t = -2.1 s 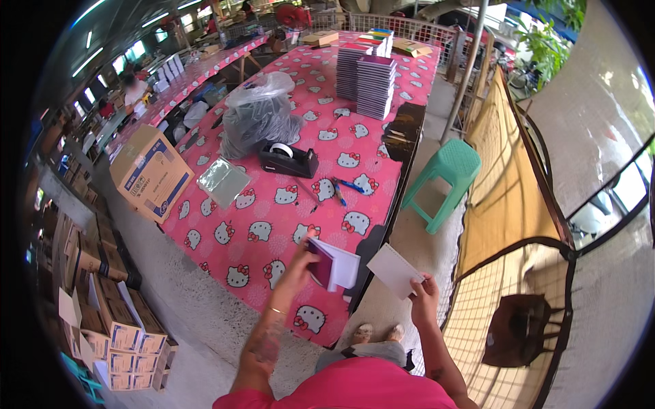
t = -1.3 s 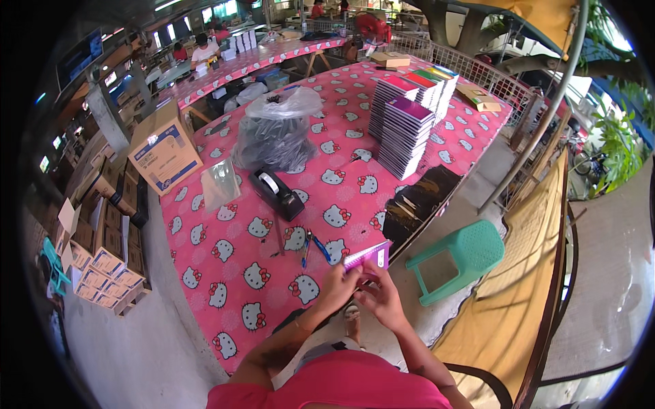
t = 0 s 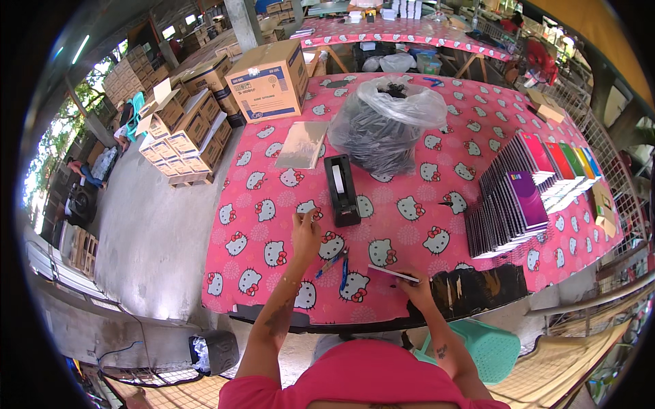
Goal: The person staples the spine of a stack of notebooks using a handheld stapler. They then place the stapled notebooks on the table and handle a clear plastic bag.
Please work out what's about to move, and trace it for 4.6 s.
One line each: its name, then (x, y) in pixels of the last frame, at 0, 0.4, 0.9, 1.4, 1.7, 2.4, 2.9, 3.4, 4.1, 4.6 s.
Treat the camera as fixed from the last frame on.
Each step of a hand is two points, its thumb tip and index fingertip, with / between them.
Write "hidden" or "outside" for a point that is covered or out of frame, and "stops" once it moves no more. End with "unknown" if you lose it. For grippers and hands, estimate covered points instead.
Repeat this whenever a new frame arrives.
purple notebook: (394, 273) (395, 272) (409, 269) (436, 262) (426, 272) (420, 276) (418, 280) (424, 276) (416, 279) (426, 270)
black spiral coil: (306, 219) (337, 237) (364, 259) (371, 271) (380, 280) (381, 256) (382, 256) (388, 238) hidden hidden
left hand: (317, 223)/(315, 210) (343, 242)/(343, 233) (373, 259)/(372, 255) (384, 295)/(392, 287) (381, 286)/(389, 276) (386, 259)/(379, 259) (391, 270)/(394, 259) (404, 293)/(401, 259) (416, 253)/(408, 213) (435, 276)/(425, 226)
right hand: (399, 281)/(397, 272) (402, 279)/(400, 267) (417, 276)/(416, 263) (441, 271)/(443, 261) (431, 279)/(432, 270) (427, 283)/(428, 272) (425, 289)/(424, 276) (430, 284)/(430, 271) (418, 279)/(415, 263) (419, 277)/(415, 262)

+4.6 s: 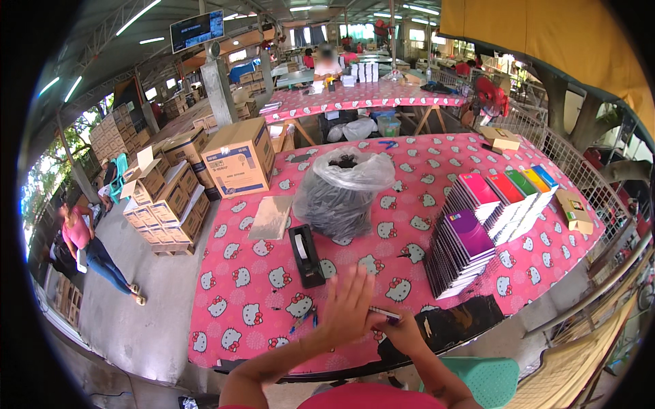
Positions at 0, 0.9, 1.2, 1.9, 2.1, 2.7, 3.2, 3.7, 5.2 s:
purple notebook: (381, 315) (373, 326) (376, 326) (380, 329) (378, 333) (417, 315) (496, 224) (463, 233) (364, 273)
stack of purple spiral notebooks: (460, 253) (460, 253) (460, 253) (460, 253) (460, 253) (460, 253) (460, 253) (442, 262) (386, 290)
left hand: (387, 318)/(370, 277) (374, 327)/(377, 319) (376, 327)/(376, 321) (374, 325)/(377, 315) (374, 327)/(377, 319) (391, 318)/(396, 311) (450, 251)/(459, 247) (422, 268)/(428, 266) (306, 316)/(302, 307)
right hand: (375, 322)/(370, 310) (370, 329)/(370, 326) (369, 331)/(368, 323) (380, 329)/(382, 316) (388, 325)/(386, 320) (404, 312)/(409, 310) (490, 241)/(480, 234) (455, 268)/(440, 271) (418, 224)/(407, 214)

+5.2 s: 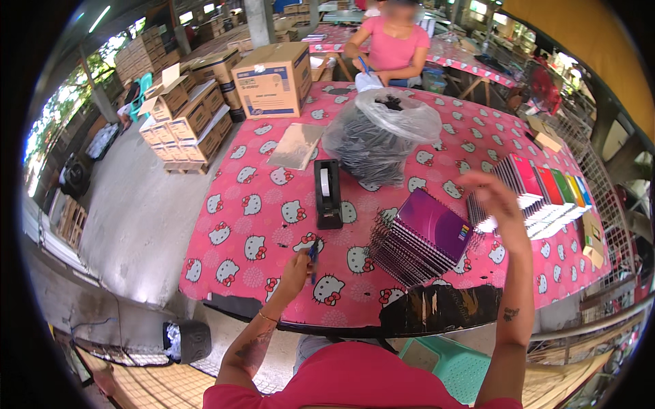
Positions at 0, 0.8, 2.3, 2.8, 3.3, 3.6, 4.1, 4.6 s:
blue-handled pliers: (312, 257) (391, 254) (393, 263) (389, 264) (389, 267) (389, 268) stops
left hand: (316, 259)/(314, 248) (383, 243)/(397, 246) (386, 247)/(397, 253) (385, 247)/(396, 254) (385, 252)/(394, 257) (389, 255)/(397, 259) (386, 259)/(393, 262) (386, 260)/(394, 264)
right hand: (478, 193)/(466, 178) (384, 210)/(386, 204) (378, 223)/(394, 214) (383, 225)/(393, 213) (378, 219)/(390, 213) (378, 226)/(392, 215) (380, 222)/(390, 213) (386, 226)/(390, 221)

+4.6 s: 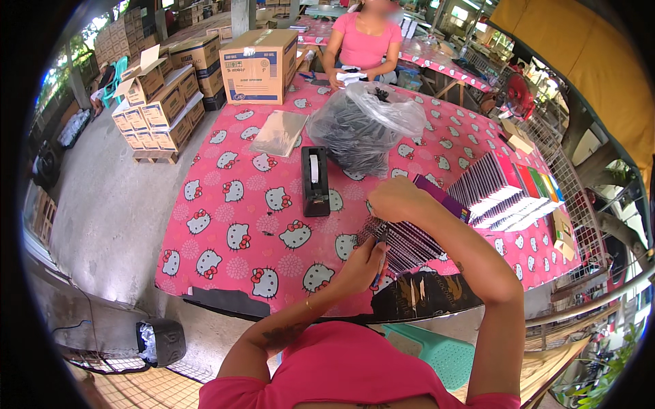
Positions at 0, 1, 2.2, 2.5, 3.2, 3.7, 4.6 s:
left hand: (382, 244)/(387, 250) (376, 243)/(380, 252) (374, 243)/(378, 250) (376, 242)/(379, 250) (374, 252)/(377, 259) (374, 244)/(380, 248) (375, 253)/(379, 258)
right hand: (380, 211)/(383, 207) (372, 215)/(375, 214) (354, 208)/(353, 205) (370, 220)/(368, 216) (366, 221)/(366, 218) (369, 220)/(370, 217) (363, 219)/(364, 218)

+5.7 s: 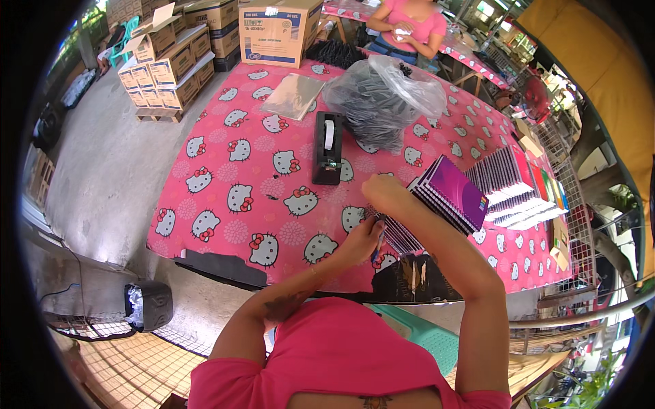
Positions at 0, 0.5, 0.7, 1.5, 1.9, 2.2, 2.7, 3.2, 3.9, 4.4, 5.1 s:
blue-handled pliers: (379, 239) (376, 235) (377, 243) (373, 239) (372, 239) (372, 239) (371, 241) (368, 243) (364, 244) stops
left hand: (381, 223)/(384, 229) (381, 218)/(384, 223) (379, 224)/(382, 228) (378, 223)/(379, 231) (375, 222)/(375, 229) (374, 222)/(375, 230) (371, 226)/(372, 235) (369, 228)/(371, 235) (367, 227)/(371, 232) stops
right hand: (374, 196)/(373, 194) (373, 196)/(373, 194) (371, 194)/(371, 193) (371, 199)/(370, 197) (370, 200)/(368, 197) (370, 197)/(369, 195) (368, 197)/(366, 193) (363, 198)/(362, 198) (360, 204)/(357, 203) (356, 204)/(355, 203) (352, 208)/(351, 204)

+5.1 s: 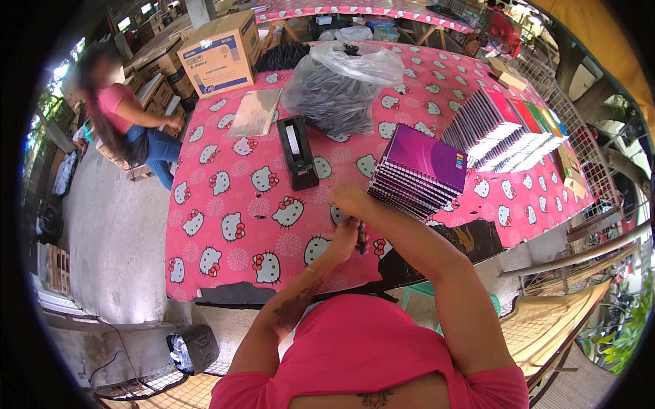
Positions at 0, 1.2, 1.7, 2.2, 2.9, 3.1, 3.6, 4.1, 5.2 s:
blue-handled pliers: (361, 236) (341, 250) (343, 247) (345, 247) (363, 206) (376, 205) (377, 205) (376, 203) (366, 211)
bunch of black coil offcuts: hidden (336, 150) (363, 46) hidden hidden hidden hidden hidden hidden
left hand: (358, 217)/(363, 224) (341, 239)/(345, 245) (339, 239)/(346, 245) (340, 235)/(347, 244) (350, 204)/(362, 193) (362, 202)/(375, 192) (367, 199)/(376, 192) (361, 194)/(373, 190) (356, 202)/(365, 197)
right hand: (343, 204)/(342, 201) (321, 165)/(313, 152) (348, 34)/(348, 35) (319, 80)/(326, 74) (398, 196)/(371, 149) (398, 188)/(379, 154) (395, 180)/(378, 154) (397, 179)/(383, 157) (400, 182)/(386, 160)

